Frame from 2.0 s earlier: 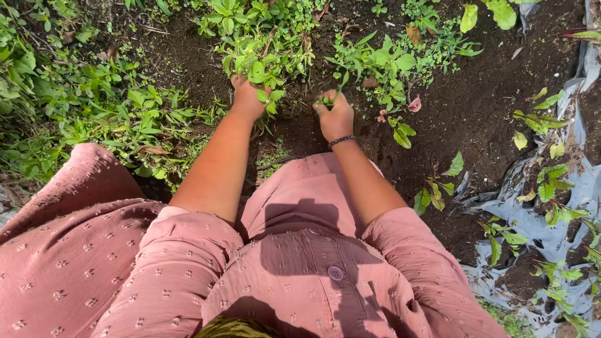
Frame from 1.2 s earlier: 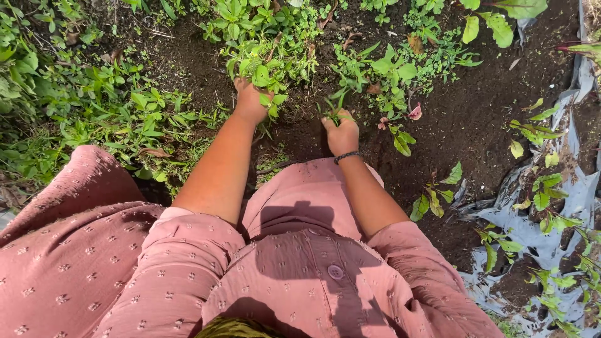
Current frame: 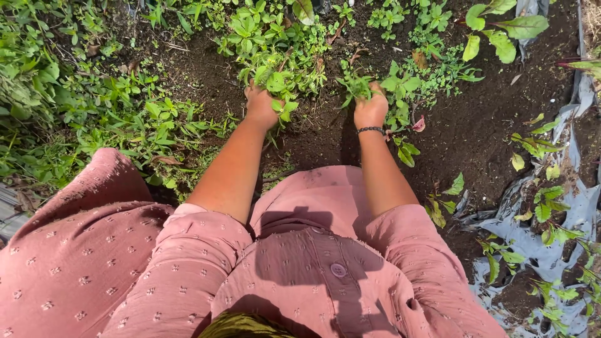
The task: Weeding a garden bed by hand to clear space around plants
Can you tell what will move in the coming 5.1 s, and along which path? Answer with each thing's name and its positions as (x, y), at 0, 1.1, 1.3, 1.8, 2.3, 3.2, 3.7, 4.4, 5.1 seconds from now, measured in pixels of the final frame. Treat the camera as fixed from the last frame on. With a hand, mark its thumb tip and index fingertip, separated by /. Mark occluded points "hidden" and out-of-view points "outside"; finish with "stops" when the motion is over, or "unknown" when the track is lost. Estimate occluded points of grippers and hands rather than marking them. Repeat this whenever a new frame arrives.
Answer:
bunch of leafy green weeds: (274, 81) (280, 72) (282, 71) (273, 74) (279, 54) (290, 68) (285, 66) (266, 52) (268, 53)
narrow-leaved grassy weed tuft: (355, 86) (343, 94) (331, 84) (337, 89) (332, 86) (315, 103) (293, 106) hidden hidden
left hand: (283, 105)/(274, 95) (270, 99)/(266, 93) (276, 102)/(268, 96) (255, 94)/(249, 94) (270, 68)/(275, 74) (286, 73)/(277, 73) (273, 92)/(266, 92) (271, 83)/(253, 63) (280, 86)/(262, 65)
right hand: (372, 87)/(376, 85) (331, 102)/(352, 95) (325, 97)/(343, 85) (333, 105)/(341, 95) (337, 99)/(346, 86) (321, 119)/(331, 100) (287, 105)/(307, 90) (319, 63)/(331, 44) (315, 96)/(322, 80)

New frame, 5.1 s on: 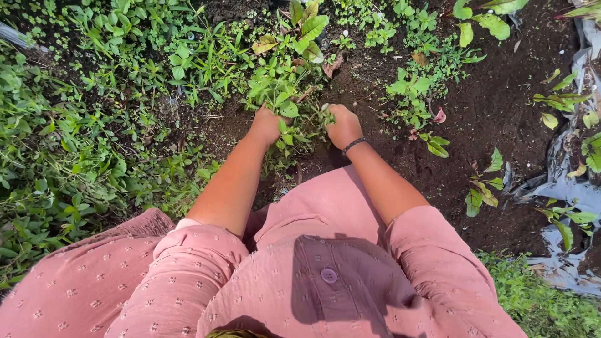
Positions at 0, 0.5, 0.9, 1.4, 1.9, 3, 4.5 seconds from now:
left hand: (298, 122)/(276, 109) (290, 123)/(275, 114) (290, 120)/(279, 120) (296, 123)/(280, 116) (299, 126)/(283, 119) (295, 124)/(278, 117) (291, 120)/(274, 111)
right hand: (329, 121)/(332, 105) (352, 81)/(363, 67) (338, 97)/(349, 101) (335, 108)/(351, 94) (354, 90)/(355, 85) (352, 131)/(358, 123) (389, 139)/(400, 129)

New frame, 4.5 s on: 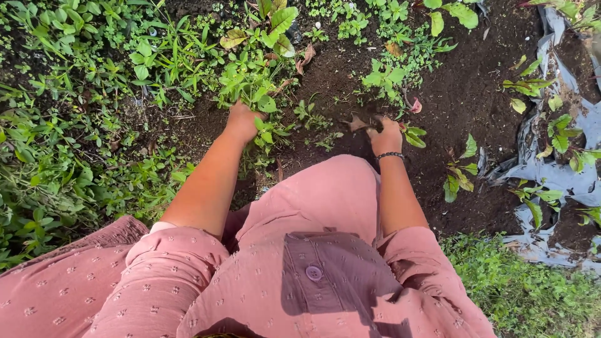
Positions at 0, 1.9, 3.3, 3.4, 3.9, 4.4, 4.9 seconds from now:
broad-leaved green weed: (385, 78) (382, 74) (367, 79) (371, 82) (382, 75) (361, 63) (304, 96)
thin withered brown leaf: (356, 123) (314, 99) (314, 99) (314, 99) (314, 99) (314, 99) hidden
left hand: (270, 115)/(252, 107) (268, 116)/(253, 115) (270, 115)/(256, 116) (270, 115)/(256, 115) (268, 114)/(257, 118) (268, 115)/(256, 116) (264, 115)/(254, 125)
right hand: (370, 129)/(381, 118) (384, 95)/(387, 97) (357, 93)/(373, 82) (360, 87)/(378, 86) (360, 89)/(383, 81) (355, 75)/(363, 76) (377, 84)/(389, 85)

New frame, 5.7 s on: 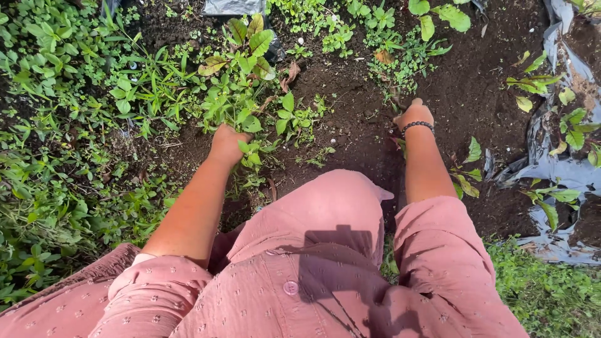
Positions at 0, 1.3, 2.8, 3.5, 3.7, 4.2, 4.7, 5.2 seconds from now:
bunch of leafy green weeds: (237, 111) (228, 118) (275, 123) (278, 123) (277, 119) (275, 120) (266, 124) (264, 133)
orange-brown dead leaf: (383, 57) (383, 57) (383, 57) (383, 57) (376, 55) (319, 101) stops
left hand: (253, 136)/(242, 148) (239, 148)/(240, 142) (280, 145)/(253, 127) (285, 142)/(272, 142) (284, 141)/(274, 143) (281, 141)/(258, 130) (275, 144)/(248, 127) (265, 161)/(271, 163)
right hand: (402, 115)/(413, 110) (400, 113)/(403, 114) (380, 96)/(384, 84) (366, 77)/(389, 62) (370, 73)/(386, 58) (363, 110)/(362, 99) (382, 84)/(390, 74) (382, 73)/(389, 62)

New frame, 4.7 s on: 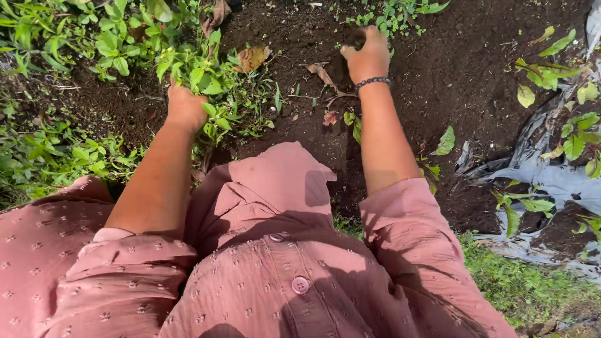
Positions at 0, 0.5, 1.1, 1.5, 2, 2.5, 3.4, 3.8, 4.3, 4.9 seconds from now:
bunch of leafy green weeds: (197, 77) (201, 86) (218, 99) (217, 100) (237, 120) (227, 99) (218, 87) (216, 81) (220, 82) (237, 95)
small-leaved green weed clump: hidden outside outside outside outside (288, 12) hidden hidden hidden hidden
tiny green weed sprig: hidden hidden hidden hidden hidden outside outside outside (278, 18) hidden
left hand: (205, 104)/(175, 77) (200, 119)/(206, 124) (210, 116)/(209, 104) (212, 115)/(197, 87) (220, 146)/(206, 119) (215, 118)/(201, 99) (205, 106)/(192, 57) (204, 103)/(183, 107) (205, 104)/(199, 89) (221, 122)/(220, 71)
right hand: (345, 47)/(358, 34) (346, 32)/(358, 18) (338, 21)/(352, 16) (309, 16)/(316, 12) outside (288, 8)/outside (303, 7)/outside outside (269, 21)/(281, 6) (230, 9)/outside

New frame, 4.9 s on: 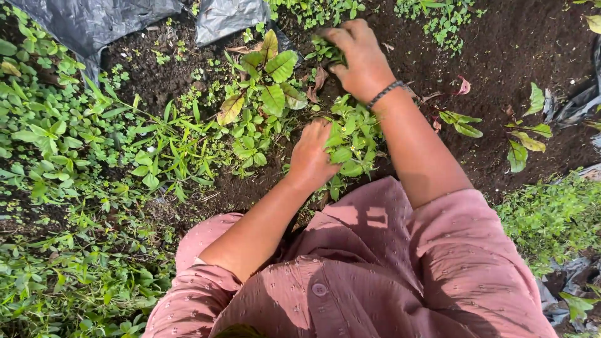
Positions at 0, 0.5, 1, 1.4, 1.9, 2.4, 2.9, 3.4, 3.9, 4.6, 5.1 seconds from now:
tiny green weed sprig: hidden hidden hidden hidden hidden hidden hidden (348, 12) (338, 8) (327, 29) outside
left hand: (341, 168)/(331, 124) (337, 167)/(330, 126) (339, 168)/(329, 124) (340, 168)/(332, 124) (336, 162)/(332, 122) (336, 159)/(329, 121) (340, 157)/(331, 121) stops
right hand: (332, 70)/(328, 35) (361, 107)/(363, 95) (327, 53)/(324, 50) (353, 75)/(356, 69) (377, 80)/(384, 73) (371, 100)/(373, 97) (362, 39)/(365, 32) (349, 23)/(351, 17) (336, 17)/(341, 3) (321, 33)/(322, 23) outside

